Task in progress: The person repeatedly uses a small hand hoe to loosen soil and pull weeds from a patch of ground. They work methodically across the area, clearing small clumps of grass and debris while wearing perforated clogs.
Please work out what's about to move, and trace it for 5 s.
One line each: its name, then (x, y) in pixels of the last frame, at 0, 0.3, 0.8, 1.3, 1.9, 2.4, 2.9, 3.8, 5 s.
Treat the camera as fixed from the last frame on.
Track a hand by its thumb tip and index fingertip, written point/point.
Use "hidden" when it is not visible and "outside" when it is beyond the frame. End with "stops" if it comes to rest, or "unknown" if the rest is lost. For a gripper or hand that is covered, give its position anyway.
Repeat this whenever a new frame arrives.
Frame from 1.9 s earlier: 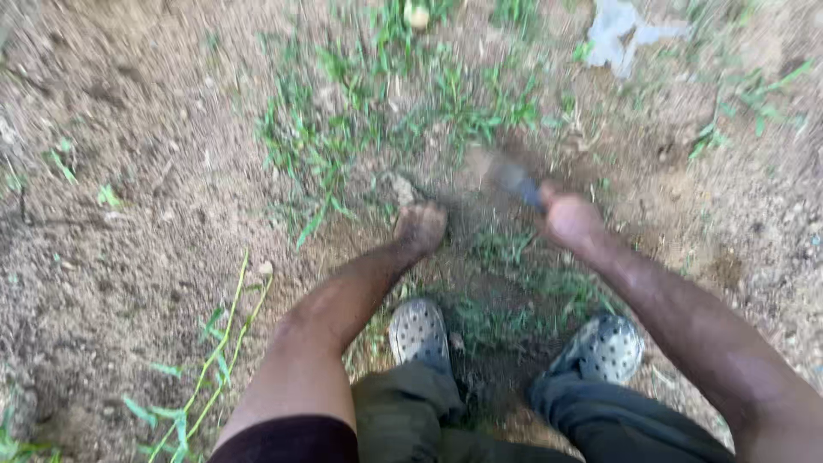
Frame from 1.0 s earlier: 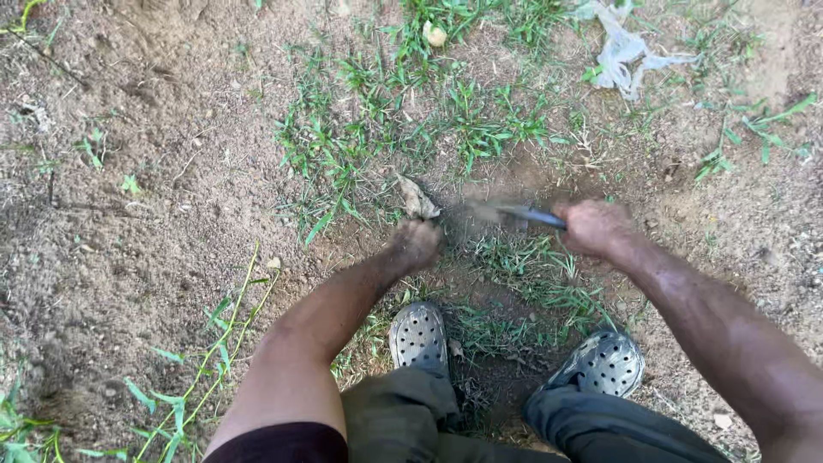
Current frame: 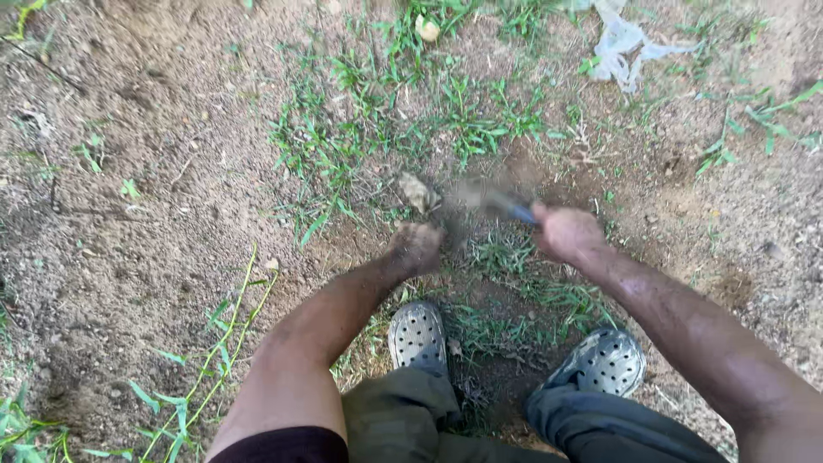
small metal hand hoe: (499, 203) (520, 223) (569, 148) (509, 242) (501, 209) (516, 166) (473, 244) (466, 229) (476, 192)
dry tan leaf: (415, 193) (415, 193) (415, 193) (415, 193) (415, 193) (415, 193) (453, 194) (503, 194) (503, 194)
left hand: (436, 262)/(433, 241) (463, 231)/(452, 221) (451, 226)/(460, 215) (447, 259)/(450, 258) (419, 230)/(433, 206) (422, 235)/(427, 229) (399, 207)/(407, 196) (399, 193)/(397, 187) (396, 224)/(402, 217)
right hand: (544, 237)/(543, 224) (581, 231)/(573, 228) (578, 216)/(584, 208) (560, 246)/(563, 240) (548, 240)/(549, 232) (552, 225)/(556, 215) (527, 247)/(522, 243) (523, 254)/(515, 234) (498, 230)/(507, 208)

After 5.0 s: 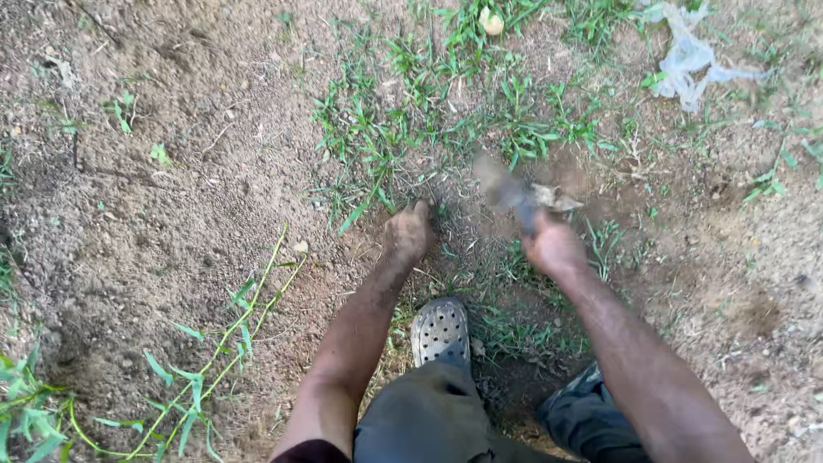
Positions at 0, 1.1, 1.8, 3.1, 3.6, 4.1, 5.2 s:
small metal hand hoe: (508, 193) (484, 205) (493, 210) (535, 170) (477, 205) (479, 209) (497, 183)
left hand: (422, 217)/(428, 210) (414, 225)/(415, 226) (422, 208)/(422, 213) (435, 218)/(434, 205) (400, 203)/(398, 206) (422, 216)/(408, 206) (402, 213)/(399, 211)
right hand: (527, 234)/(537, 212) (522, 252)/(526, 239) (520, 253)/(531, 244) (521, 237)/(526, 230) (504, 257)/(504, 250) (522, 245)/(525, 236) (497, 245)/(495, 237)

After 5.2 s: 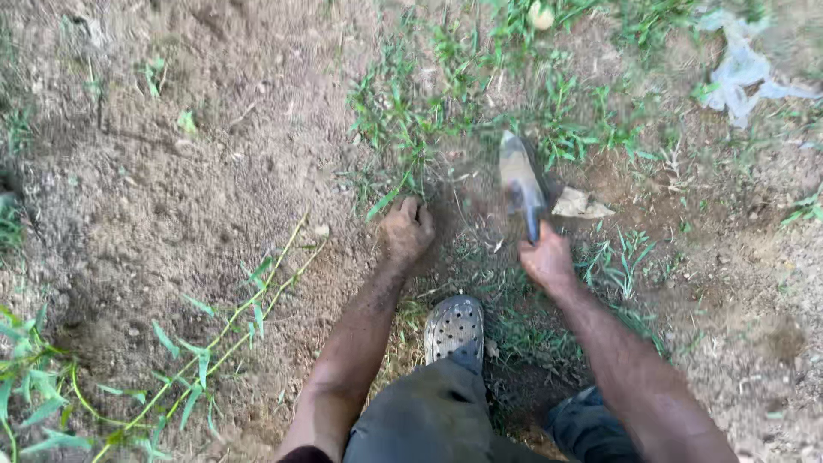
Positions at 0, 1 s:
left hand: (423, 206)/(421, 204) (451, 207)/(457, 196)
right hand: (516, 247)/(515, 239) (547, 237)/(549, 226)

